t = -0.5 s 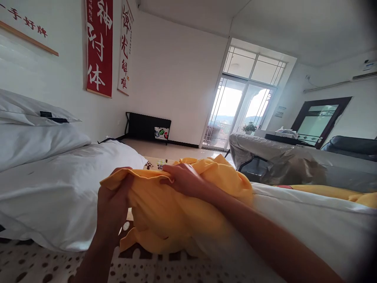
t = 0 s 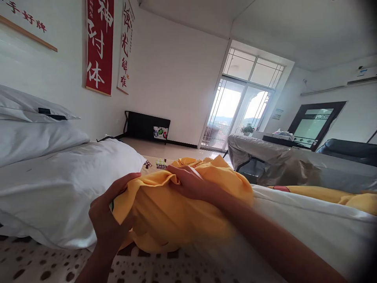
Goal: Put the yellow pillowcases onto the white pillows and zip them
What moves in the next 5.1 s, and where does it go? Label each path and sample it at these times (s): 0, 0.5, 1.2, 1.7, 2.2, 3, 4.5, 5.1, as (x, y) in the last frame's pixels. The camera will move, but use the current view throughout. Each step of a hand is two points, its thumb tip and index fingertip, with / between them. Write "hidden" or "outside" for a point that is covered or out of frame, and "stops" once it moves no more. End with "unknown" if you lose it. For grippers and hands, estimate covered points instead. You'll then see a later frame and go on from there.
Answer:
yellow pillowcase with rabbit print: (180, 206) (205, 184) (213, 192) (215, 191) (210, 193) (205, 194) (207, 186) (205, 189)
left hand: (140, 185)/(138, 178) (174, 204)/(174, 189) (174, 198)/(182, 195) (181, 203)/(185, 192) unknown
right hand: (172, 182)/(170, 181) (207, 142)/(215, 150) (213, 150)/(220, 153) (214, 151)/(218, 155) (211, 150)/(214, 154) (207, 152)/(214, 157) (176, 191)/(177, 191) (176, 189)/(176, 190)

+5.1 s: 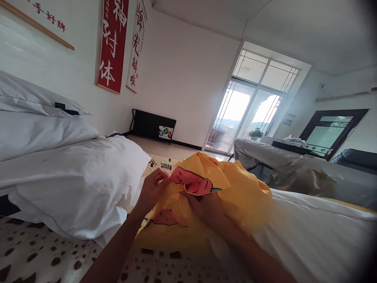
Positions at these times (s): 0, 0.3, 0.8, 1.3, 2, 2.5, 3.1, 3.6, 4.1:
yellow pillowcase with rabbit print: (215, 191) (215, 191) (216, 193) (212, 188) (200, 203) (199, 194) (200, 190) (215, 184) (178, 195)
white pillow: (292, 234) (292, 234) (292, 234) (292, 234) (292, 234) (286, 226) (295, 227) (350, 244) (300, 242)
left hand: (171, 178)/(168, 183) (175, 182)/(173, 183) (178, 185)/(178, 187) (173, 183)/(175, 182) (175, 189)/(176, 186) (175, 178)/(167, 179) (173, 179)/(169, 186) (184, 162)/(181, 175) (171, 158)/(166, 165)
right hand: (184, 189)/(184, 190) (183, 189)/(179, 188) (183, 185)/(180, 181) (186, 179)/(183, 178) (192, 177)/(189, 178) (230, 172)/(220, 171) (245, 166)/(249, 170) (272, 185)/(270, 185) (230, 175)/(227, 174)

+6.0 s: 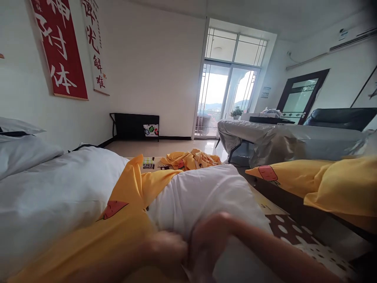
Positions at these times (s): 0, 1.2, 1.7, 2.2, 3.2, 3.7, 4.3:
yellow pillowcase with rabbit print: (130, 212) hidden (126, 215) (120, 199) (145, 211) (131, 221) (129, 220)
white pillow: (206, 212) hidden (215, 240) (206, 249) (214, 234) (207, 243) (207, 243)

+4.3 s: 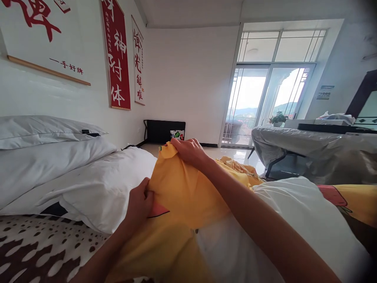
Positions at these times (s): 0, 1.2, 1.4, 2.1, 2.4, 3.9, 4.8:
yellow pillowcase with rabbit print: (180, 204) (169, 207) (160, 209) (171, 197) (172, 195) (173, 205) (185, 210)
white pillow: (253, 232) (253, 248) (251, 245) (246, 236) (245, 232) (259, 250) (267, 259)
left hand: (150, 193)/(151, 194) (115, 160)/(122, 158) (109, 166)/(117, 161) (118, 166)/(122, 162) (127, 166)/(126, 166) (222, 213)/(225, 209) (173, 178)/(169, 169)
right hand: (177, 148)/(173, 149) (220, 177)/(216, 184) unknown

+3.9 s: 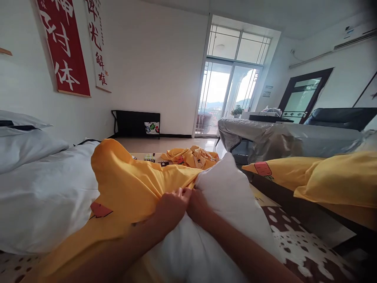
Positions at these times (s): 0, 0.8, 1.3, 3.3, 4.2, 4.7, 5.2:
yellow pillowcase with rabbit print: (133, 200) (142, 204) (162, 140) (155, 176) (154, 180) (156, 187) (161, 190)
white pillow: (209, 224) (211, 232) (223, 169) (154, 209) (154, 203) stops
left hand: (181, 198)/(185, 194) (129, 172)/(127, 163) (108, 123)/(104, 127) (128, 175)/(125, 166) unknown
right hand: (179, 196)/(178, 194) (215, 206)/(197, 183) (238, 139)/(237, 134) (192, 192)/(196, 192) (209, 186)/(203, 185) (213, 213)/(211, 212) (191, 182)/(192, 189)

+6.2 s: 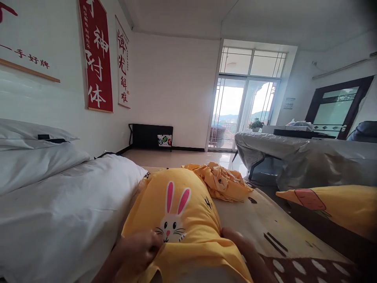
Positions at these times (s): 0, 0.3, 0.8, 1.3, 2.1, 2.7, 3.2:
yellow pillowcase with rabbit print: (180, 224) (179, 216) (174, 218) (177, 222) (180, 231) (181, 198) (180, 186)
left hand: (148, 261)/(145, 260) (163, 200)/(161, 201) unknown

